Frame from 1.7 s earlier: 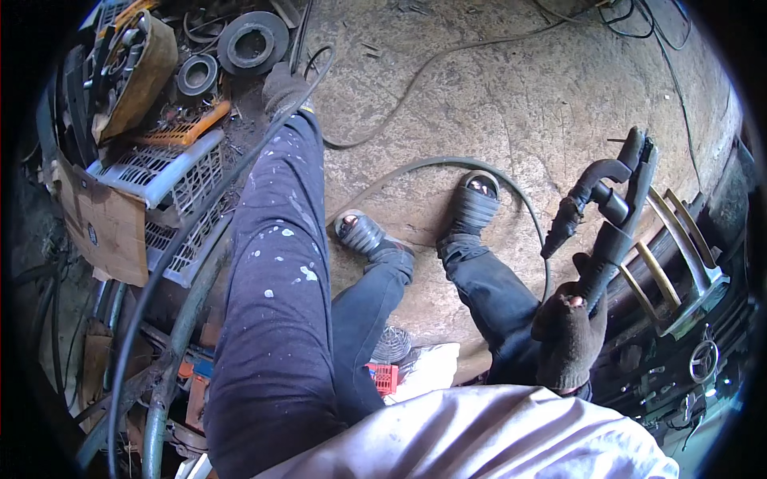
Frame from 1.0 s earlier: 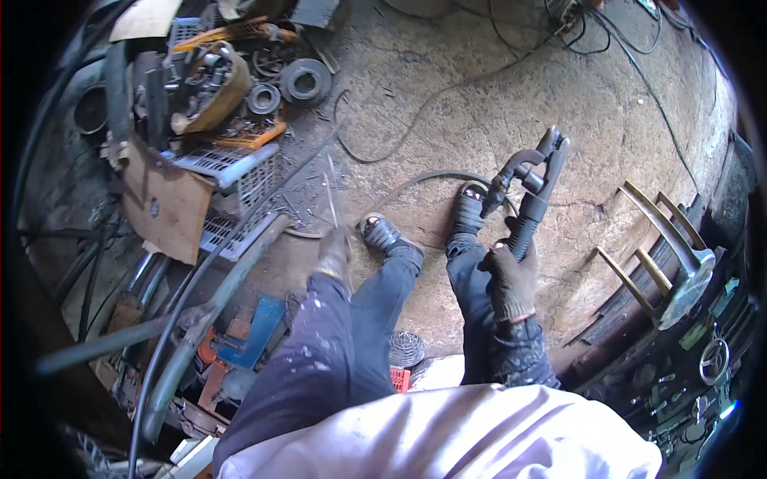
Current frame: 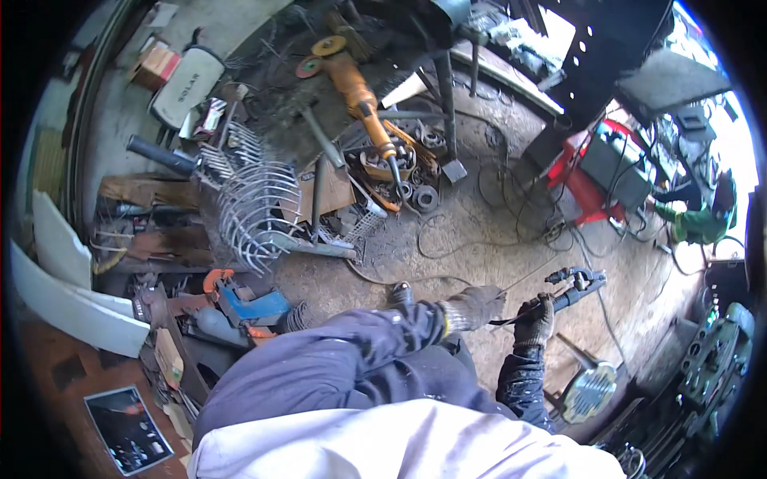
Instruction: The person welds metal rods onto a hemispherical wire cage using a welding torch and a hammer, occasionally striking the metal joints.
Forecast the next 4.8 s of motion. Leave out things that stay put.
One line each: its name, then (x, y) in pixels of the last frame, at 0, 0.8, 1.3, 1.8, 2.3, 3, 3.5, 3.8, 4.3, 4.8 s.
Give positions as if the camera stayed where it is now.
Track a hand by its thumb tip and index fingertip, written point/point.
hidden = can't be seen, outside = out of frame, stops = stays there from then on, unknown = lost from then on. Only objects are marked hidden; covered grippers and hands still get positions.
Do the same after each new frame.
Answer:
welding electrode holder: (568, 295) (550, 312) (547, 285) (532, 259) (586, 164) outside (490, 5) (491, 17) (478, 28) (402, 57)
short metal rod: (525, 277) (493, 302) (466, 321) (467, 305) (350, 260) (262, 245) (233, 259) (235, 256) (242, 253) (260, 189)
left hand: (499, 309)/(501, 302) (269, 59)/(275, 67) (380, 267)/(392, 251) (462, 319)/(463, 311) (334, 300)/(342, 293) (256, 310)/(265, 304) (247, 317)/(249, 310) (251, 310)/(254, 308) (253, 308)/(257, 303) (267, 259)/(269, 240)
right hand: (544, 299)/(545, 296) (526, 314)/(523, 315) (512, 295)/(524, 282) (485, 284)/(498, 265) (567, 198)/(556, 184) (465, 18)/(483, 26) (457, 39)/(485, 40) (463, 41)/(495, 40) (461, 47)/(493, 47) (271, 246)/(278, 222)

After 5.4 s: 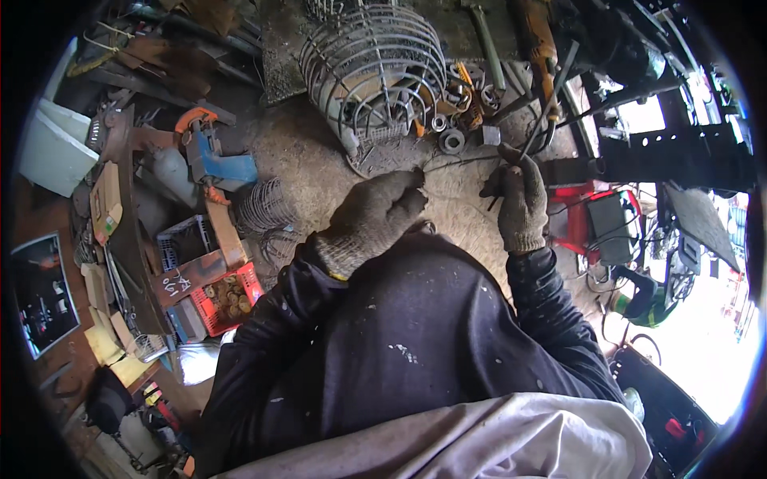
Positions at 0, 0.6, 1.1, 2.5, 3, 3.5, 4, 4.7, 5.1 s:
short metal rod: (539, 122) (468, 116) (445, 154) (474, 122) (474, 137) (462, 175) (425, 142) (403, 131) (396, 135)
left hand: (425, 199)/(425, 182) (320, 148)/(311, 130) (348, 152)/(313, 97) (277, 55)/(270, 61) (280, 49)/(274, 51) (262, 163)/(271, 161) (402, 228)/(409, 212) (429, 160)/(427, 151) (416, 198)/(405, 185)
right hand: (512, 166)/(499, 149) (450, 174)/(442, 165) (419, 207)/(415, 198) (479, 171)/(471, 165) (467, 190)/(463, 180) (449, 234)/(450, 219) (429, 218)/(432, 191) (613, 97)/(619, 107) (604, 78)/(616, 93)

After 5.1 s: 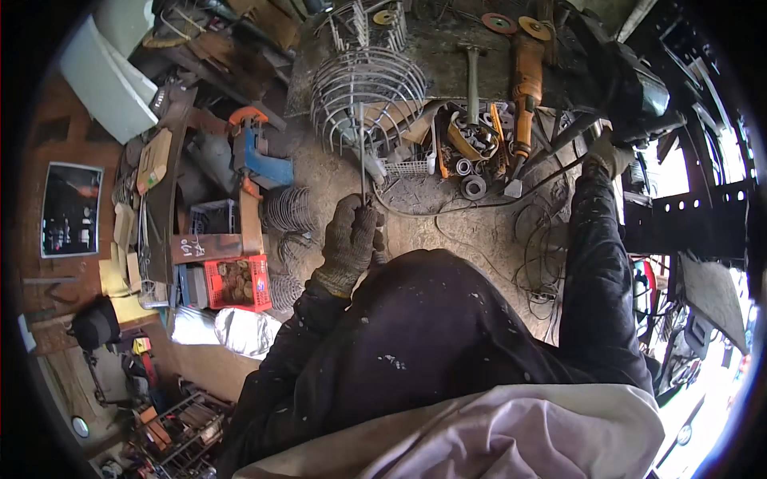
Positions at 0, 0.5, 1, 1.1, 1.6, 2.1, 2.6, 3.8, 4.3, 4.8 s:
welding electrode holder: (641, 132) (698, 140) (335, 162) (303, 162) (255, 172) (226, 155) (213, 163) (261, 115) (268, 122) (266, 119)
short metal rod: (362, 156) (409, 155) hidden hidden hidden (460, 227) (404, 188) (351, 136) (352, 133) (347, 131)
thin welding electrode: hidden hidden (475, 41) (419, 48) (376, 66) (267, 69) (228, 73) (310, 47) (312, 53) (317, 50)
left hand: (368, 210)/(366, 199) (392, 211)/(392, 193) (387, 255)/(421, 220) (373, 243)/(394, 222) (340, 245)/(352, 226) (284, 196)/(293, 181) (249, 193)/(251, 171) (284, 155)/(299, 136) (288, 164)/(298, 143) (283, 166)/(296, 142)
right hand: (608, 123)/(624, 141) (673, 143)/(679, 145) (425, 236)/(451, 202) (382, 244)/(411, 214) (362, 201)/(363, 184) (463, 212)/(452, 205) (409, 233)/(412, 221) (363, 202)/(370, 168) (375, 192)/(374, 158) (370, 189)/(370, 158)

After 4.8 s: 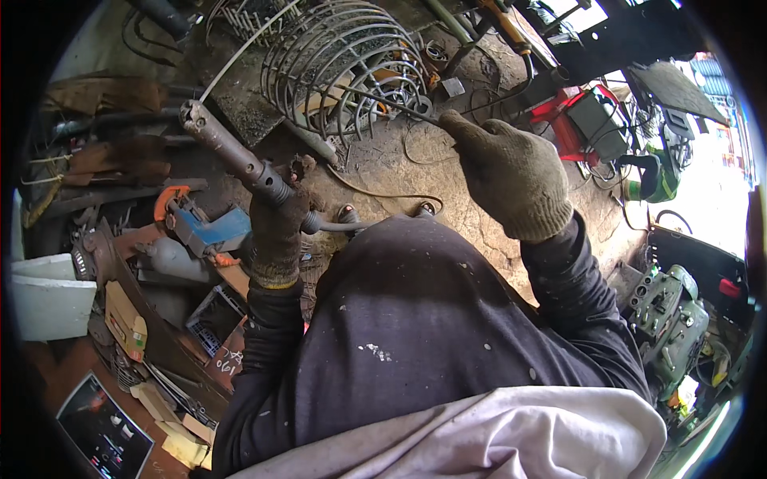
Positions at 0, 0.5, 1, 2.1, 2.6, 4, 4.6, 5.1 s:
welding electrode holder: (242, 162) (239, 174) (234, 199) (249, 205) (245, 198) stops
short metal rod: (389, 103) (388, 102) (427, 134) (424, 142) (413, 147) (410, 152) stops
thin welding electrode: (246, 46) (240, 51) (221, 70) (233, 54) (228, 60) (223, 71) stops
left hand: (298, 201)/(286, 166) (306, 200)/(293, 171) (299, 224)/(281, 196) (322, 227)/(301, 200) (309, 223)/(294, 197) (311, 226)/(291, 199) (305, 226)/(281, 200) (304, 222)/(289, 200)
right hand: (469, 149)/(447, 117) (465, 146)/(439, 116) (491, 179)/(479, 156) (465, 190)/(458, 172) (455, 194)/(449, 176) stops

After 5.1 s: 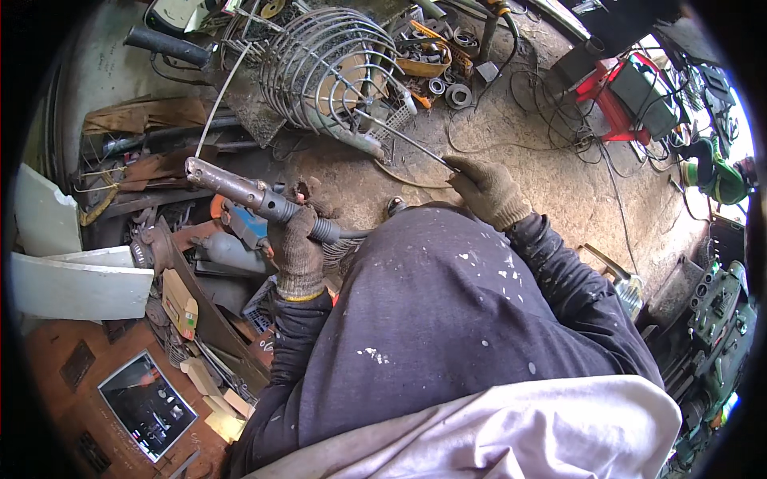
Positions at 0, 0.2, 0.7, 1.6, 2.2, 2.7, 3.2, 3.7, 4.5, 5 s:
welding electrode holder: (252, 196) (254, 196) (257, 193) (203, 194) (198, 102) (220, 59) (232, 39) (245, 30) (240, 26) (253, 20)
short metal rod: (405, 139) (405, 139) (406, 132) (304, 195) (271, 163) (278, 131) (282, 118) (293, 116) (279, 111) (290, 104)
metal hammer: (429, 7) (429, 7) (429, 7) (429, 7) (429, 7) (422, 14) (383, 186) (364, 186) (364, 183) (373, 189)
thin welding electrode: (219, 98) (219, 98) (222, 101) (141, 114) (168, 31) outside outside outside outside outside
left hand: (305, 210)/(294, 192) (305, 210)/(294, 194) (310, 206)/(299, 191) (250, 200)/(246, 176) (228, 117)/(227, 103) (251, 89)/(249, 70) (260, 73)/(267, 51) (272, 69)/(272, 49) (266, 66)/(276, 41) (274, 67)/(282, 43)
right hand: (455, 180)/(448, 159) (456, 179)/(448, 159) (458, 178)/(453, 159) (355, 183)/(346, 166) (419, 6)/(446, 1) (414, 42)/(436, 43) (367, 198)/(381, 186) (341, 199)/(367, 186) (337, 198)/(370, 186) (338, 200)/(373, 189)

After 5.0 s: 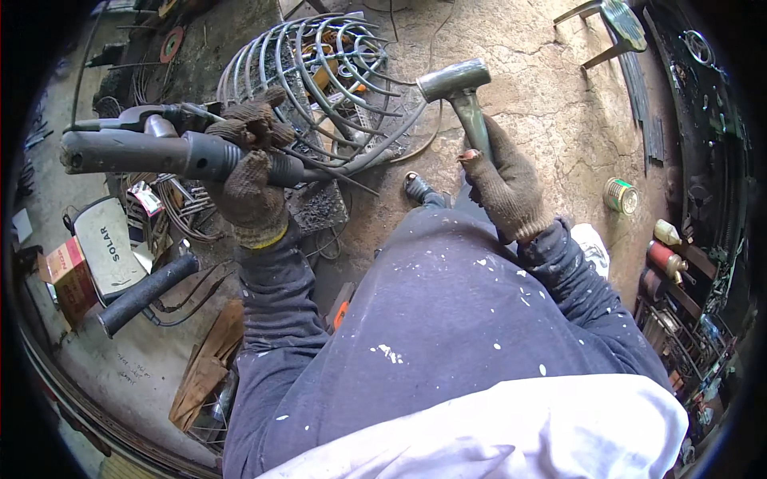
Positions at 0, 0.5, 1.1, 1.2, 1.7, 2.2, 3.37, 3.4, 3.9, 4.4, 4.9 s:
welding electrode holder: (177, 153) (177, 161) (176, 166) (177, 166) (176, 169) (187, 136) (235, 306) (236, 305) (275, 270) (391, 312) (425, 265)
short metal rod: (309, 163) (310, 160) (308, 160) (307, 161) (307, 163) (325, 167) (346, 190) (344, 189) (334, 149) (383, 39) (363, 43)
metal hammer: (470, 117) (449, 126) (469, 104) (469, 107) (447, 124) (431, 28) hidden hidden hidden hidden hidden
thin welding electrode: (83, 66) (81, 69) (77, 82) (79, 82) (77, 87) (115, 61) (78, 301) (79, 303) (111, 308) (237, 264) (297, 220)
left hand: (252, 156)/(229, 136) (272, 165)/(244, 144) (258, 156)/(238, 134) (260, 156)/(240, 132) (255, 158)/(237, 134) (272, 148)/(243, 132) (297, 238)/(264, 231) (302, 234)/(265, 228) (353, 226)/(306, 214) (463, 246)/(425, 238) (490, 206)/(459, 207)
right hand: (464, 158)/(467, 121) (455, 158)/(459, 117) (469, 144)/(466, 112) (455, 153)/(453, 117) (454, 160)/(453, 124) (433, 67)/(440, 36) (231, 10)/outside (241, 9)/outside (449, 99)/(424, 101) outside outside

